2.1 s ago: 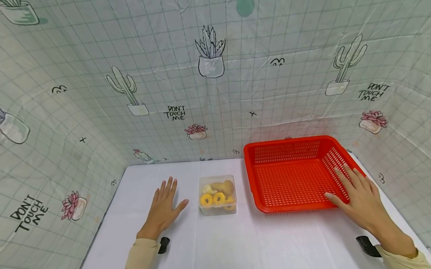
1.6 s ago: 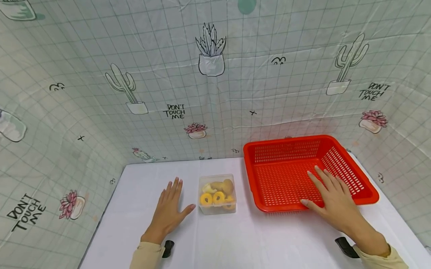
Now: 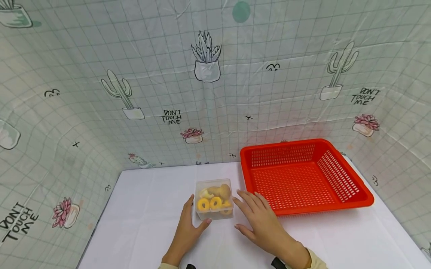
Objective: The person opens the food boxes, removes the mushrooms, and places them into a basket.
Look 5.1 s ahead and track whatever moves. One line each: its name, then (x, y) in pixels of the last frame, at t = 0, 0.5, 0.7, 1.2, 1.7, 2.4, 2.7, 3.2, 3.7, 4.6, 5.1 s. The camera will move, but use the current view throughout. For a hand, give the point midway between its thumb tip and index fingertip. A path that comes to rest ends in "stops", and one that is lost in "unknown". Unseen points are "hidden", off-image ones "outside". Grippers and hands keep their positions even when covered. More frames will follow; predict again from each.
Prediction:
right hand: (236, 211) (224, 216) (224, 214) (220, 209) (217, 205) (216, 206) (216, 206) (216, 205) (214, 204) (221, 177) (222, 166)

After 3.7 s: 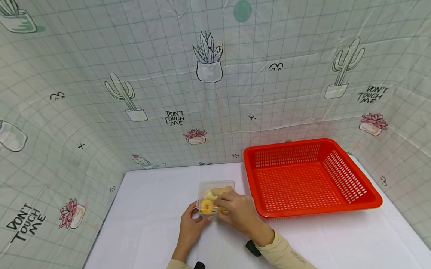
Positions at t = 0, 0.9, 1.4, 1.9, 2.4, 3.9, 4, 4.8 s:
left hand: (209, 207) (202, 202) stops
right hand: (218, 205) (224, 177) (225, 167) (226, 167) (226, 175) (207, 203) (208, 203) (210, 195)

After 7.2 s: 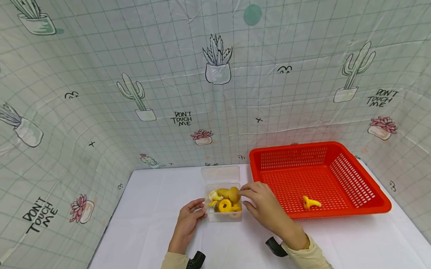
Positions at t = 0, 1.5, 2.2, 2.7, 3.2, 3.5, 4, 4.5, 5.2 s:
yellow mushroom with ring-shaped cap: (225, 205) (224, 207) (220, 202) (234, 192) (259, 192) (273, 187) hidden hidden (282, 206)
right hand: (242, 198) (225, 203) (222, 197) (237, 193) (260, 193) (274, 188) (269, 189) (245, 193) (234, 190)

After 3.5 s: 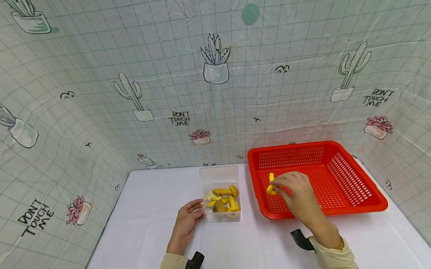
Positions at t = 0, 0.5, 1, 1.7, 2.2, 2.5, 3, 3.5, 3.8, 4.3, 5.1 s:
yellow mushroom with ring-shaped cap: (271, 186) hidden hidden (280, 206) stops
large brownish-yellow mushroom: (226, 191) (226, 191) (226, 191) (226, 191) (225, 191) (225, 191) (225, 191) (227, 189) (231, 187) (247, 186) (282, 178)
right hand: (272, 187) (267, 189) (244, 192) (233, 190) (233, 190) (233, 190) (232, 190) (234, 189) (239, 190) (256, 188) (289, 181)

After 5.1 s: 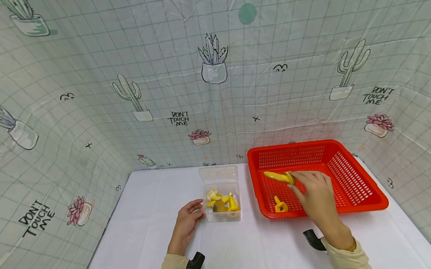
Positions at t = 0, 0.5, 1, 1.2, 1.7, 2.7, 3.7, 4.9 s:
large brownish-yellow mushroom: (280, 177) (284, 177) (289, 187) (292, 192) stops
right hand: (289, 180) (292, 177) (271, 188) (263, 192) (247, 198) (225, 201) (221, 196) (219, 194)

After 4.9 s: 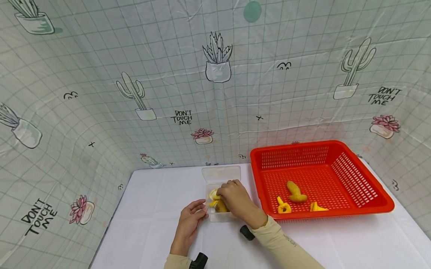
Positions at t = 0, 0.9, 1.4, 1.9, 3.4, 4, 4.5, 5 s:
pale yellow trumpet mushroom: (215, 195) (220, 188) (233, 190) (250, 186) (282, 182) stops
right hand: (221, 194) (227, 192) (241, 195) (259, 191) (265, 190) (235, 199) (228, 201) (226, 204)

